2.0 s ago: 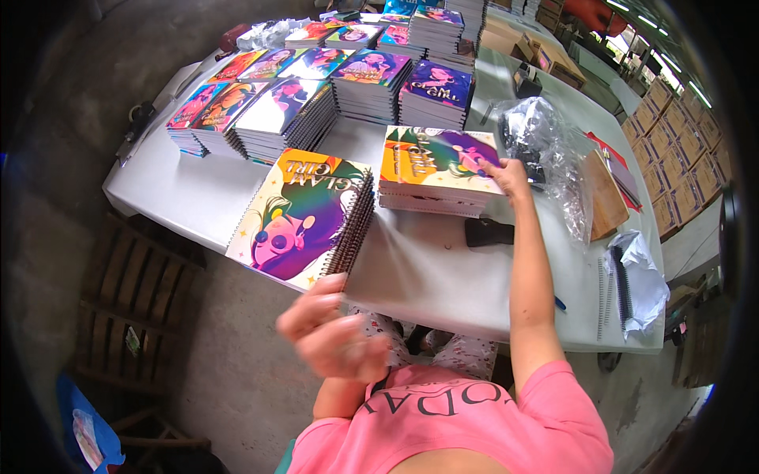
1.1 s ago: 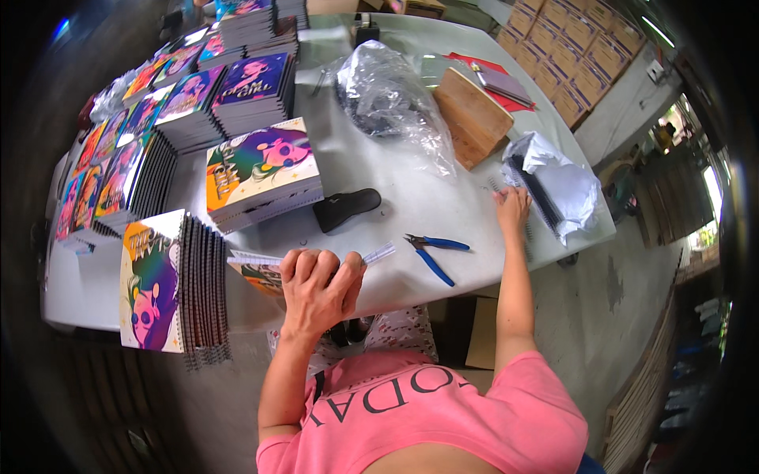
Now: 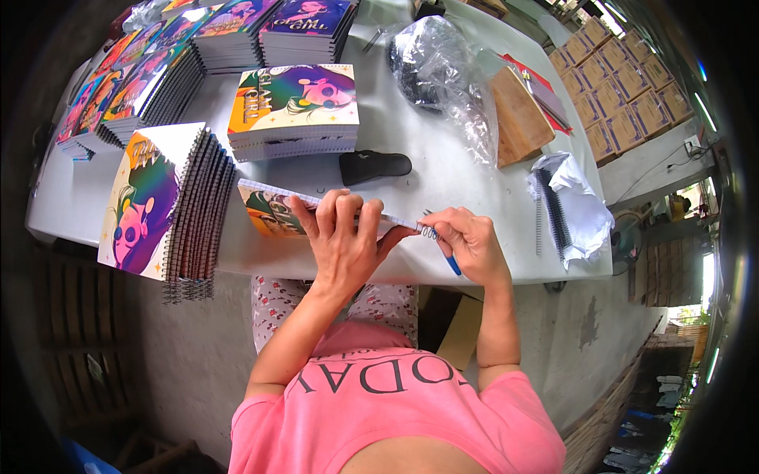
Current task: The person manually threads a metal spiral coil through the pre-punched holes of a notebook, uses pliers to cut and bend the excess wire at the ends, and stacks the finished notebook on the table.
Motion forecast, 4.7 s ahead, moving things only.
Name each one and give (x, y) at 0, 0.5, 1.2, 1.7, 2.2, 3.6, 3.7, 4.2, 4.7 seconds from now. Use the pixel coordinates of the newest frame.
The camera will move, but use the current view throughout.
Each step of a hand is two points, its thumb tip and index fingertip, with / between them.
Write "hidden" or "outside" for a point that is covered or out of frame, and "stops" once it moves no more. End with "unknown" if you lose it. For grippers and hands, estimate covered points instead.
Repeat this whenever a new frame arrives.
Glam Girl notebook: (320, 214) (322, 221) (330, 218) (325, 216) (360, 224) (346, 215) (333, 190) (339, 174) (344, 173)
black rubber pad: (375, 166) (375, 166) (452, 254) (379, 206) (418, 192) (481, 189) (487, 195) stops
blue-handled pliers: (451, 258) (451, 258) (451, 258) (451, 258) (451, 258) (451, 258) (451, 258) (362, 236) (352, 249)
metal spiral coil: (436, 235) (425, 261) (386, 248) (344, 275) (325, 248) (333, 187) (321, 171) (330, 157) (339, 159)
left hand: (408, 228)/(372, 203) (398, 239)/(363, 216) (402, 244)/(363, 216) (392, 238)/(338, 194) (378, 227)/(322, 197) (310, 196)/(301, 188) (310, 199)/(298, 180) (315, 213)/(310, 179) (306, 204)/(288, 174)
right hand: (429, 232)/(424, 222) (419, 204)/(400, 181) (436, 222)/(429, 222) (412, 204)/(407, 196) (423, 201)/(425, 200) (482, 205)/(491, 182) (464, 221)/(476, 196) (361, 261)/(362, 225) (368, 260)/(355, 229)

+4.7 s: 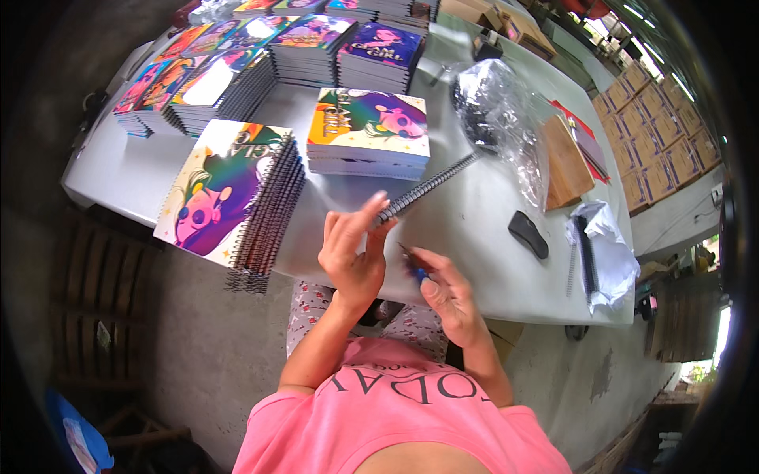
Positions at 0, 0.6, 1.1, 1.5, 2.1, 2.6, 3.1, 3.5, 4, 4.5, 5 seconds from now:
Glam Girl notebook: (415, 199) (343, 225) (223, 192) stops
Glam Girl notebook: (369, 121) (369, 121) (369, 121) (369, 121) (369, 121) (369, 121) (394, 117) (435, 119) (427, 224) (392, 240) (392, 242)
stack of unbound notebooks: (368, 140) (368, 140) (368, 140) (368, 140) (368, 140) (368, 140) (391, 136) (392, 125) (393, 134) stops
blue-handled pliers: (417, 268) (488, 266) stops
metal spiral coil: (427, 187) (339, 177) (187, 168) (184, 169) (178, 175) (178, 175) (178, 175) (178, 175) hidden hidden hidden
metal spiral coil: (570, 270) (570, 270) (570, 270) (570, 270) (570, 270) (570, 270) (570, 270) (570, 270) (570, 270) (573, 254) (486, 257)
left hand: (380, 222)/(372, 193) (207, 276)/(182, 255) (159, 226)/(160, 210) (141, 241)/(162, 209) (373, 189)/(326, 177) (369, 155)/(310, 170) (388, 153)/(333, 152) (377, 139)/(328, 137) (451, 238)/(449, 224) (429, 260)/(413, 245) (456, 266)/(413, 249)
right hand: (426, 280)/(417, 251) (435, 194)/(461, 141) (263, 130)/(268, 116) (282, 112)/(268, 121) (442, 112)/(434, 134) (414, 113)/(405, 121) (438, 120)/(438, 123) (465, 122)/(479, 118) (461, 257)/(474, 241) (573, 245)/(576, 236) (489, 259)/(483, 249)

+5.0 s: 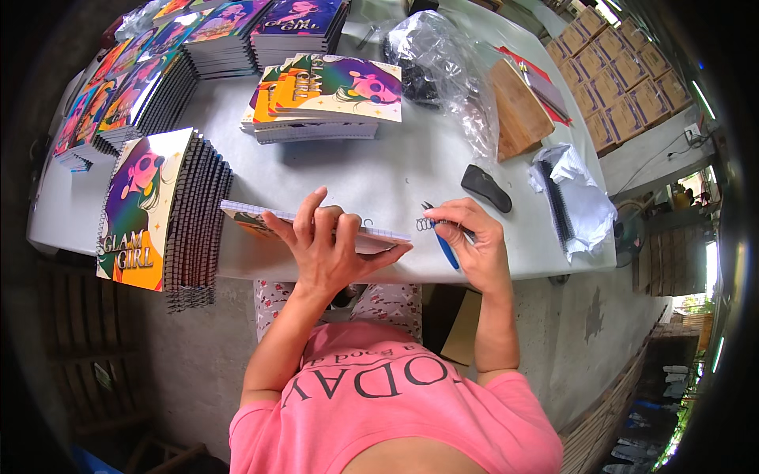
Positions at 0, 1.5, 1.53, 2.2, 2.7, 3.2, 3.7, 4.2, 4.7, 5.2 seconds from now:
Glam Girl notebook: (314, 230) (315, 230) (313, 230) (311, 237) (302, 232) (303, 233) (319, 240) (337, 245) (336, 239) (323, 226)
black rubber pad: (486, 188) (486, 188) (486, 188) (490, 193) (421, 214) (440, 205) (424, 224) (342, 196) (337, 179) (491, 179)
metal spiral coil: (432, 225) (434, 244) (432, 244) (434, 271) (444, 257) (411, 238) (390, 249) (370, 232) (361, 226) (333, 190)
left hand: (402, 239)/(348, 229) (396, 243)/(354, 222) (395, 244)/(355, 223) (389, 256)/(342, 242) (391, 248)/(350, 216) (353, 237)/(296, 203) (364, 235)/(298, 202) (350, 234)/(290, 198) (353, 236)/(268, 199) (285, 208)/(275, 211)
right hand: (437, 227)/(427, 216) (430, 239)/(418, 222) (429, 238)/(418, 222) (484, 210)/(479, 194) (410, 222)/(407, 216) (400, 214)/(389, 204) (404, 203)/(391, 201) (365, 197)/(346, 186) (338, 197)/(308, 187) (489, 202)/(495, 177)

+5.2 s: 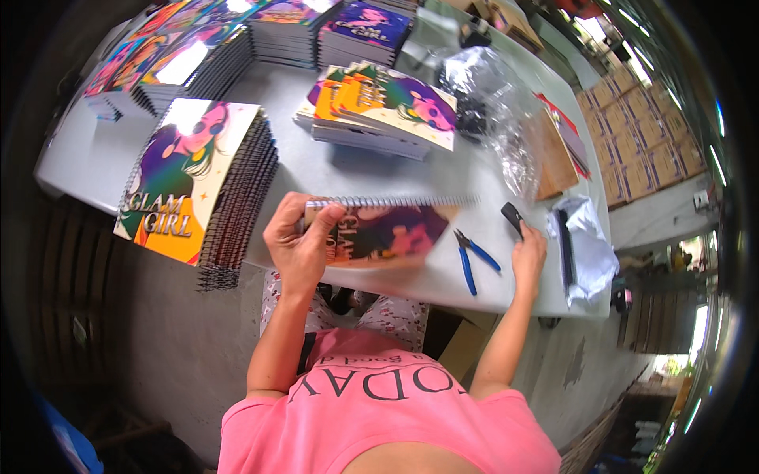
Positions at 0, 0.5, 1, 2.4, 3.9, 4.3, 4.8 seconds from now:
Glam Girl notebook: (379, 233) (375, 185) (377, 184) (177, 187) (185, 174) stops
Glam Girl notebook: (406, 105) (406, 105) (406, 105) (406, 105) (373, 228) (356, 225) (365, 233)
blue-handled pliers: (471, 256) (452, 245) (380, 264) hidden (464, 256) stops
metal spiral coil: (391, 201) (385, 181) (387, 182) (238, 204) hidden hidden hidden
left hand: (340, 208)/(329, 209) (351, 224)/(349, 198) (344, 231)/(355, 203) (112, 220)/(126, 197) (351, 239)/(306, 198) (409, 237)/(404, 225) (412, 250)/(408, 238)
right hand: (508, 238)/(517, 217) (445, 257)/(456, 233) (385, 284)/(375, 247) (225, 149)/(284, 85) (395, 245)/(408, 229) (479, 245)/(486, 219) (572, 233)/(574, 229)

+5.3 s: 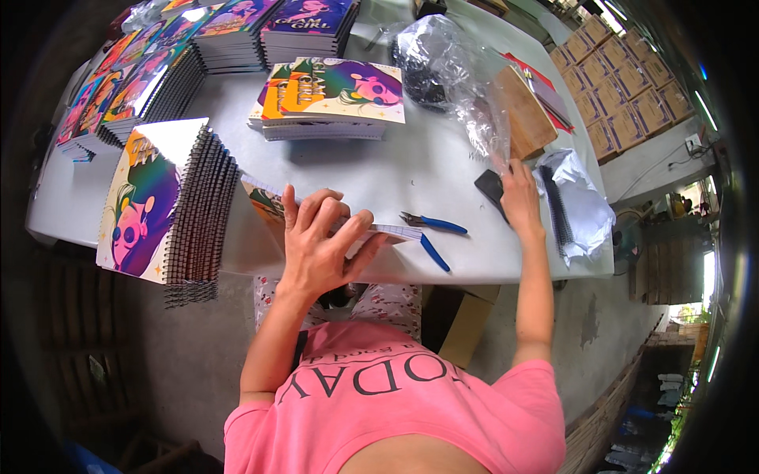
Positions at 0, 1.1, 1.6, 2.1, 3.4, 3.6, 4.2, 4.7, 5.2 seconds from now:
Glam Girl notebook: (326, 223) (324, 219) (321, 228) (318, 232) (315, 232) (335, 235) (342, 237) (345, 238) (304, 196)
black rubber pad: (492, 192) (492, 192) (493, 191) (427, 268) (385, 234) (403, 214) (307, 187) (437, 170) (440, 169)
blue-handled pliers: (429, 233) (429, 233) (429, 233) (429, 233) (429, 233) (429, 233) (429, 233) (429, 233) (387, 244)
metal spiral coil: (508, 172) (435, 240) (442, 270) hidden (394, 252) (388, 236) (362, 231) (360, 223) (317, 174)
left hand: (380, 239)/(363, 223) (407, 243)/(360, 218) (390, 259)/(349, 236) (391, 256)/(344, 244) (359, 236)/(292, 201) (353, 235)/(282, 195) (351, 238)/(262, 195) (294, 208)/(288, 215) (301, 210)/(232, 189)
right hand: (509, 184)/(496, 156) (432, 250)/(427, 227) (496, 207)/(496, 182) (448, 244)/(447, 239) (371, 205)/(357, 202) (372, 207)/(362, 196) (344, 207)/(317, 194) (438, 199)/(440, 172) (383, 263)/(380, 222)

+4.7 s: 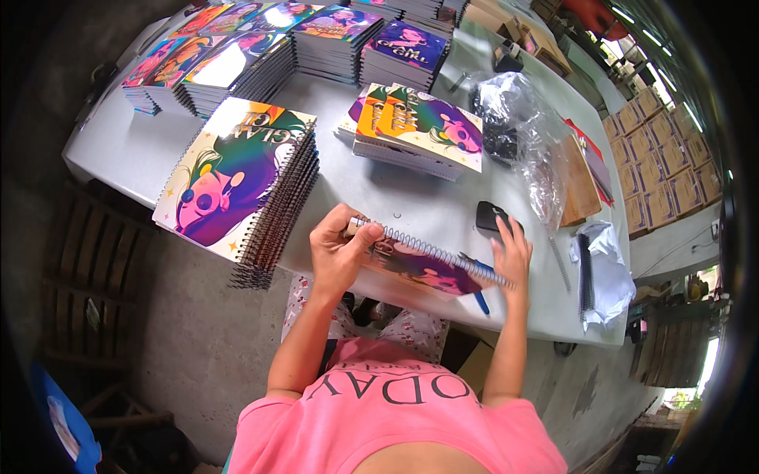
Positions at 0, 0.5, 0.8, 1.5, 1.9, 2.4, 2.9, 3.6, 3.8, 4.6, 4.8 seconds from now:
Glam Girl notebook: (421, 263) (407, 218) (415, 211) (414, 219) (377, 253) (233, 184) (224, 174) stops
Glam Girl notebook: (431, 126) (431, 126) (431, 126) (431, 126) (431, 126) (431, 126) (431, 126) (446, 214) (409, 251) (397, 244) (399, 240)
blue-handled pliers: (478, 280) (464, 277) (429, 266) (481, 276) (505, 283) stops
metal spiral coil: (439, 254) (424, 202) (431, 200) (422, 188) (386, 205) (193, 149) (181, 158) hidden hidden hidden hidden
metal spiral coil: (560, 264) (560, 264) (560, 264) (560, 264) (560, 264) (560, 264) (560, 264) (560, 264) (560, 264) (534, 265) (511, 267)
left hand: (382, 224)/(370, 229) (391, 228)/(346, 192) (390, 233)/(333, 203) (358, 227)/(294, 193) (253, 289)/(194, 268) (158, 201)/(152, 191) (129, 244)/(135, 217) (457, 271)/(464, 235) (451, 267)/(457, 251) (467, 269)/(434, 250) (471, 268)/(435, 250)
right hand: (490, 247)/(497, 222) (452, 292)/(460, 257) (419, 286)/(418, 248) (475, 284)/(482, 260) (464, 213)/(480, 171) (290, 124)/(302, 95) (334, 101)/(352, 74) (481, 239)/(492, 226) (450, 283)/(457, 264) (530, 267)/(529, 248) (499, 271)/(502, 252)

